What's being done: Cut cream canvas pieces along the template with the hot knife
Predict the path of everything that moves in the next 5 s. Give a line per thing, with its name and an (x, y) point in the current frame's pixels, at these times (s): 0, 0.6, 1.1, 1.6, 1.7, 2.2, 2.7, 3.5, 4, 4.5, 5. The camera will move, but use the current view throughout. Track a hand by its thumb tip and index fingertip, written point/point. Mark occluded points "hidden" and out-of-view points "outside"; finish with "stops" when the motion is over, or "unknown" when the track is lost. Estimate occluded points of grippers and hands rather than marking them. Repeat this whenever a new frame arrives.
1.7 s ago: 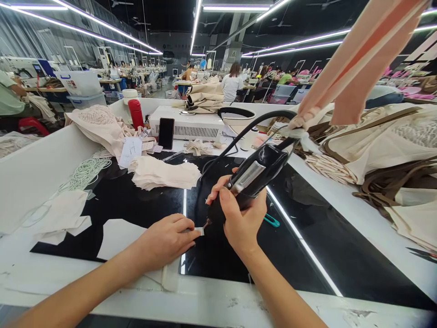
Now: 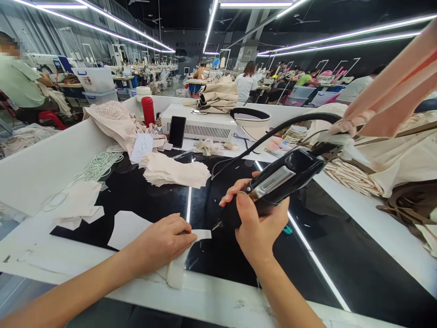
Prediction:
black hot knife: (273, 185) (273, 187) (271, 184) (254, 181) (255, 181) (270, 182) (272, 185) (274, 193) (262, 202) (263, 215) (280, 217)
cream fabric piece with strip: (140, 235) (140, 235) (140, 235) (140, 235) (140, 235) (141, 235) (140, 235) (138, 236) (144, 237) (150, 230) (154, 226)
left hand: (189, 237)/(195, 240) (190, 239)/(196, 243) (188, 240)/(197, 244) (190, 241)/(197, 243) (191, 241)/(198, 244) (190, 241)/(197, 244) (190, 240)/(196, 245) (191, 240)/(197, 244) (173, 240)/(190, 238) (163, 240)/(190, 235) (171, 237)/(190, 238)
right hand: (232, 187)/(253, 181) (229, 191)/(252, 182) (231, 188)/(251, 179) (215, 189)/(234, 180) (216, 189)/(235, 180) (225, 187)/(244, 178) (229, 190)/(249, 180) (231, 197)/(253, 184) (225, 203)/(245, 195) (223, 215)/(246, 203) (229, 215)/(253, 208)

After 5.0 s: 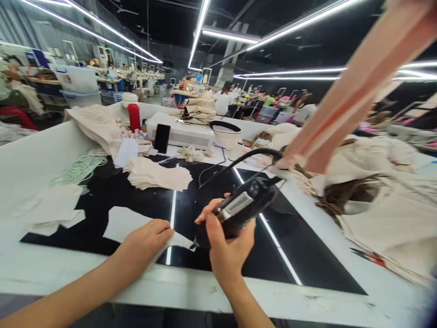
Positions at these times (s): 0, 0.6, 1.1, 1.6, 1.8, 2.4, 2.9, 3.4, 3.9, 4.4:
black hot knife: (239, 208) (244, 209) (241, 192) (229, 188) (221, 186) (224, 192) (218, 186) (212, 183) (223, 175) (243, 197)
cream fabric piece with strip: (137, 228) (142, 228) (143, 228) (142, 229) (143, 229) (144, 227) (145, 227) (146, 227) (159, 232) (166, 239)
left hand: (153, 237)/(171, 237) (176, 266)/(180, 240) (179, 281)/(182, 243) (179, 288)/(182, 244) (179, 289)/(182, 246) (173, 281)/(175, 246) (171, 283)/(175, 247) (173, 284)/(175, 248) (146, 241)/(162, 238) (158, 246)/(160, 246)
right hand: (203, 209)/(221, 202) (204, 210)/(226, 199) (205, 197)/(224, 186) (195, 193)/(213, 183) (190, 192)/(207, 184) (189, 198)/(209, 188) (186, 191)/(205, 182) (182, 188)/(200, 179) (193, 182)/(210, 176) (209, 202)/(225, 190)

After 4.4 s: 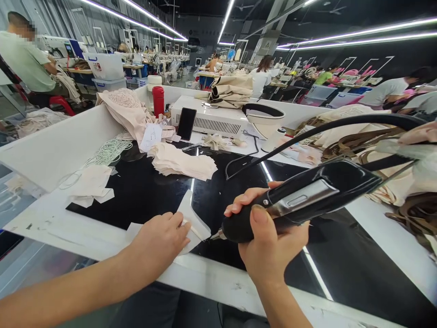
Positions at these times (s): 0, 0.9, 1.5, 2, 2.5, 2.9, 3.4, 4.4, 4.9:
black hot knife: (302, 199) (303, 200) (302, 199) (289, 185) (282, 185) (271, 177) (271, 181) (267, 175) (257, 170)
cream fabric piece with strip: (188, 228) (184, 223) (185, 223) (185, 224) (186, 226) (187, 226) (188, 231) (178, 252) (178, 253)
left hand: (181, 233)/(182, 233) (200, 236)/(205, 237) (197, 237)/(205, 234) (192, 239)/(203, 236) (189, 237)/(203, 237) (193, 238)/(204, 235) (198, 249)/(200, 232) (190, 244)/(196, 230) (190, 244)/(197, 230)
right hand: (249, 199)/(270, 186) (250, 199)/(271, 186) (247, 201)/(268, 187) (241, 187)/(260, 177) (233, 186)/(253, 177) (228, 180)/(248, 171) (227, 186)/(247, 176) (223, 181)/(243, 170) (216, 175)/(237, 166)

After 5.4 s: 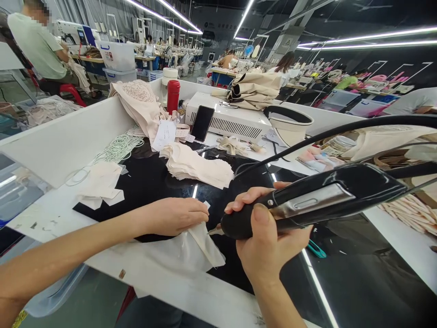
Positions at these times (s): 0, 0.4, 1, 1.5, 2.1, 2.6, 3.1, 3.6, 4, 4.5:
black hot knife: (314, 199) (318, 202) (318, 202) (309, 193) (292, 183) (284, 177) (326, 180) (313, 192) stops
cream fabric piece with strip: (184, 255) (184, 254) (186, 254) (187, 255) (187, 255) (188, 255) (178, 257) (187, 246) (181, 243) (193, 260)
teal thread snips: (315, 249) (315, 249) (315, 249) (315, 249) (315, 249) (315, 249) (315, 249) (315, 249) (314, 243) (422, 318)
left hand: (196, 222)/(206, 223) (190, 222)/(198, 224) (192, 242)/(204, 234) (192, 242)/(203, 234) (192, 243)/(203, 234) (193, 243)/(203, 234) (201, 226)/(201, 226) (205, 229)/(201, 234) (204, 229)/(194, 228) (233, 260)/(216, 248)
right hand: (250, 196)/(278, 186) (253, 199)/(278, 188) (251, 197)/(277, 188) (249, 188)/(275, 181) (242, 180)/(266, 175) (239, 175)/(263, 170) (278, 190)/(298, 181) (279, 225)/(284, 206) (285, 227)/(281, 230) (328, 256)/(309, 249)

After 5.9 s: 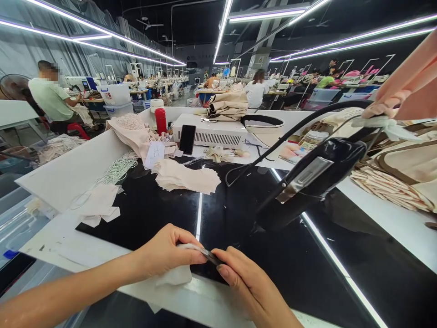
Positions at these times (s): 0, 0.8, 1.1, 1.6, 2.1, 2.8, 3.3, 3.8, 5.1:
teal thread snips: (212, 259) (206, 254) (204, 254) (203, 256) (203, 256) (204, 258) (201, 258) (201, 257) hidden
left hand: (208, 260)/(205, 261) (206, 261)/(195, 268) (207, 263)/(194, 270) (207, 267)/(200, 272) (208, 266)/(207, 269) (208, 267)/(206, 271) (207, 269)/(202, 275) (208, 268)/(196, 274) (204, 265)/(202, 263)
right hand: (219, 261)/(205, 264) (212, 258)/(201, 264) (211, 260)/(202, 265) (209, 261)/(199, 265) (211, 262)/(202, 270) (210, 262)/(200, 267) (209, 261)/(204, 274) (207, 261)/(197, 264) unknown

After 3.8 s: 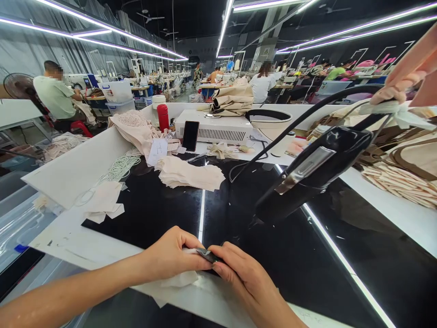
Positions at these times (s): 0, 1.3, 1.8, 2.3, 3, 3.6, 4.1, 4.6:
cream fabric piece with strip: (174, 279) (175, 278) (175, 259) (157, 229) (186, 171) (187, 170) stops
cream fabric piece: hidden hidden hidden hidden hidden (116, 209) (115, 199) (112, 198)
left hand: (214, 267)/(202, 271) (210, 263)/(208, 261) (207, 240)/(208, 239) (175, 189)/(177, 193) (173, 171)/(176, 173) (170, 159)/(175, 164) (126, 185)/(122, 182) (128, 180)/(131, 184)

